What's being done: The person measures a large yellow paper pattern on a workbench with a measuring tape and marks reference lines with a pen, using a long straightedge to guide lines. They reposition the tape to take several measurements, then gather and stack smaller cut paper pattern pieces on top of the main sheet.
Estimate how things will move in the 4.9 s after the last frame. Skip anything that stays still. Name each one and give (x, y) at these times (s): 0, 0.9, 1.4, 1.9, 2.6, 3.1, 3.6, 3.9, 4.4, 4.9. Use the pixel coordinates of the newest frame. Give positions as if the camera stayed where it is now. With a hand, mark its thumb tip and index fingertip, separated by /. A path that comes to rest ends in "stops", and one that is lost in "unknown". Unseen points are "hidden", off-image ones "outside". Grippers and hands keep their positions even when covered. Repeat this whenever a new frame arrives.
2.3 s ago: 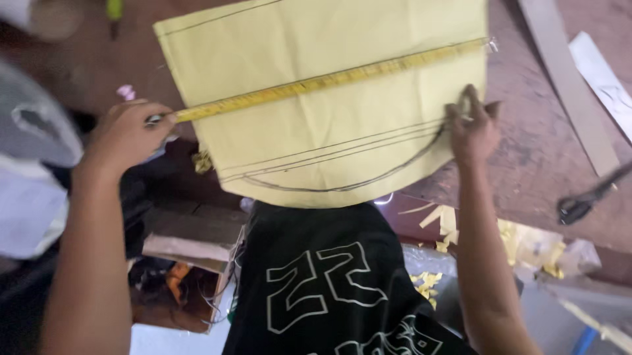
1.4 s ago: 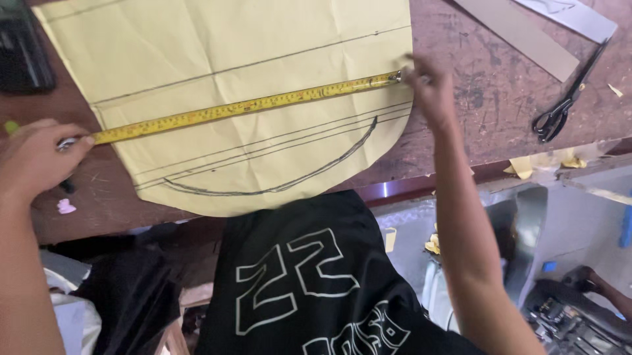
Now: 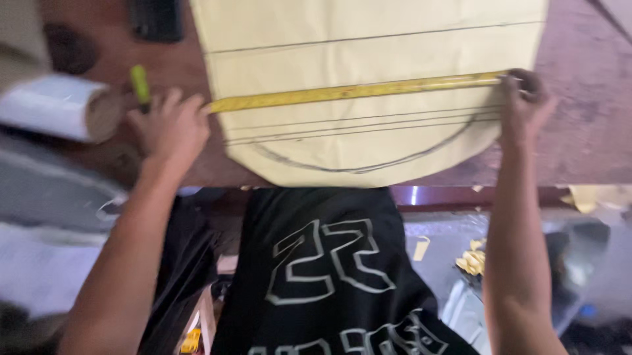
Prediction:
yellow tape measure: (346, 93) (303, 89) (306, 89) (314, 89) stops
dark pen with white tip: (520, 87) (510, 127) (511, 126) (509, 126) (476, 115) (465, 109) (466, 109) (466, 106) (467, 106) (470, 112)
left hand: (202, 115)/(198, 105) (176, 108)/(161, 113) (172, 108)/(160, 109) (177, 108)/(161, 107) stops
right hand: (509, 75)/(511, 67) (508, 118)/(519, 110) (508, 116)/(519, 109) (504, 116)/(515, 108) (470, 115)/(473, 104) (463, 104)/(466, 99) (459, 107)/(464, 99) (458, 104)/(466, 96) (458, 103)/(465, 95) (461, 109)/(465, 103)

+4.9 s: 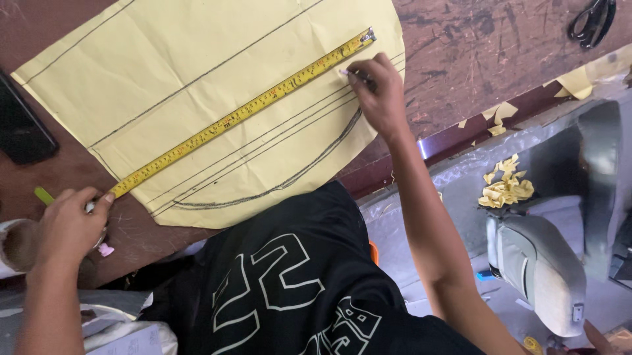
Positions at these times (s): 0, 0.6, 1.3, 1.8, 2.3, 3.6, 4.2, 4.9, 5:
yellow tape measure: (235, 117) (236, 118) (237, 119) (236, 119) (235, 120) (217, 93) (208, 84) (223, 66) (228, 59)
dark pen with white tip: (358, 76) (346, 77) (353, 69) (354, 71) (349, 69) hidden hidden (381, 43) (384, 35)
left hand: (110, 196)/(98, 197) (110, 198)/(98, 199) (110, 201)/(97, 201) (110, 200)/(97, 203) (111, 200)/(100, 203) (96, 181)/(86, 188) (87, 173)/(78, 174) (111, 158)/(103, 159) (113, 149)/(105, 148)
right hand: (349, 78)/(349, 70) (343, 79)/(341, 70) (348, 71)/(346, 61) (347, 71)/(345, 62) (347, 69)/(347, 65) (369, 78)/(355, 58) (381, 69)/(372, 44) (378, 44)/(380, 29) (371, 46)/(372, 33)

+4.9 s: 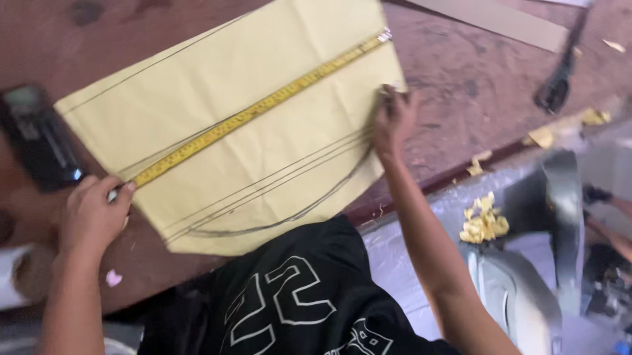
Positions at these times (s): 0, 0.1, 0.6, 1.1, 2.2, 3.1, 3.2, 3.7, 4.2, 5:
yellow tape measure: (252, 111) (256, 107) (249, 105) (247, 107) (41, 75) (37, 53) (37, 53) (37, 53) (37, 53) hidden
dark pen with white tip: (386, 100) (389, 94) (385, 96) (385, 95) (380, 91) hidden hidden hidden hidden (442, 45)
long gray-brown straightedge: (489, 18) (489, 18) (489, 18) (489, 18) (489, 18) outside outside (306, 79) (326, 81) (316, 90)
left hand: (129, 186)/(120, 185) (133, 178)/(124, 176) (116, 174)/(104, 179) (113, 178)/(101, 179) (94, 73)/(7, 25) (371, 112)/(343, 71) (372, 118)/(340, 75) (228, 112)/(182, 124) (218, 107)/(179, 118) (215, 108)/(177, 121)
right hand: (383, 100)/(385, 88) (377, 101)/(379, 91) (372, 102)/(374, 93) (371, 102)/(375, 92) (365, 103)/(370, 87) (427, 15)/outside (426, 11)/outside (421, 76)/(412, 42) (436, 75)/(426, 46) (436, 77)/(427, 50)

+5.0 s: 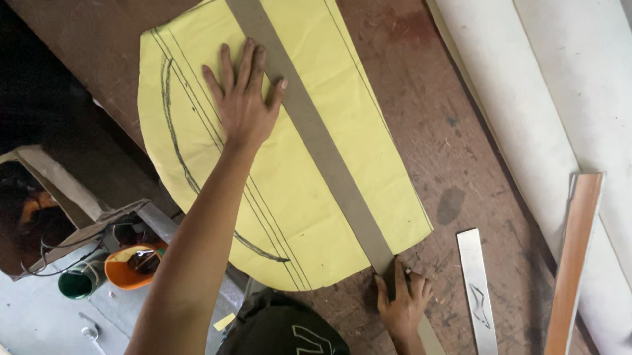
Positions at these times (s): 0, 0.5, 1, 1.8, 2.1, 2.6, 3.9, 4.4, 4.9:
dark pen with white tip: (407, 273) (416, 288) (414, 292) (414, 290) (414, 289) (415, 289) (418, 291) (419, 315) (385, 280)
long gray-brown straightedge: (331, 173) (337, 187) (343, 190) (333, 173) (334, 170) (332, 171) (339, 190) (332, 191) (330, 181)
right hand: (379, 278)/(398, 261) (381, 293)/(406, 276) (381, 293)/(402, 277) (383, 290)/(403, 275) (382, 289)/(402, 275) (383, 290)/(403, 275) (380, 294)/(403, 277) (386, 312)/(411, 298) (349, 280)/(380, 265)

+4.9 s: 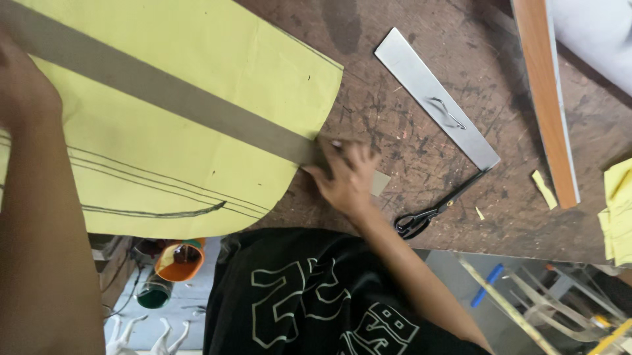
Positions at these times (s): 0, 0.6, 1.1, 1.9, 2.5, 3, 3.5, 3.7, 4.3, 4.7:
dark pen with white tip: (338, 146) (366, 164) (301, 140) (384, 127) (378, 124) (379, 118) (386, 112) (385, 113) stops
long gray-brown straightedge: (158, 87) (103, 59) outside (63, 61) (72, 61) outside (24, 17) (7, 11) (108, 62) (109, 60)
left hand: outside outside outside outside outside (17, 8)/outside (22, 7)/outside (26, 7)/outside (13, 22)/outside (7, 26)/outside
right hand: (304, 169)/(322, 135) (347, 181)/(354, 156) (284, 157)/(290, 129) (360, 134)/(371, 116) (351, 133)/(364, 113) (354, 131)/(365, 115) (360, 126)/(370, 112) stops

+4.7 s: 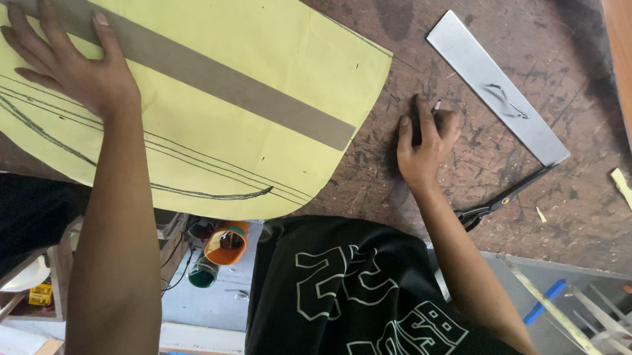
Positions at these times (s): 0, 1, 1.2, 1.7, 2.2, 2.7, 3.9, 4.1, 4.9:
dark pen with white tip: (436, 108) (437, 107) (397, 120) (372, 118) (373, 116) (388, 120) (401, 122) (407, 102) outside
long gray-brown straightedge: (178, 59) (170, 55) (137, 35) (119, 21) (124, 26) (185, 55) (191, 60) (177, 47) outside
left hand: (103, 32)/outside (113, 23)/outside (116, 12)/outside (122, 10)/outside (121, 6)/outside (123, 26)/(53, 0) (114, 36)/outside (121, 20)/outside (166, 30)/outside
right hand: (405, 119)/(419, 99) (407, 122)/(421, 102) (364, 138)/(377, 113) (347, 144)/(359, 116) (349, 144)/(360, 117) (358, 146)/(370, 118) (376, 138)/(385, 122) (388, 119)/(388, 106) outside

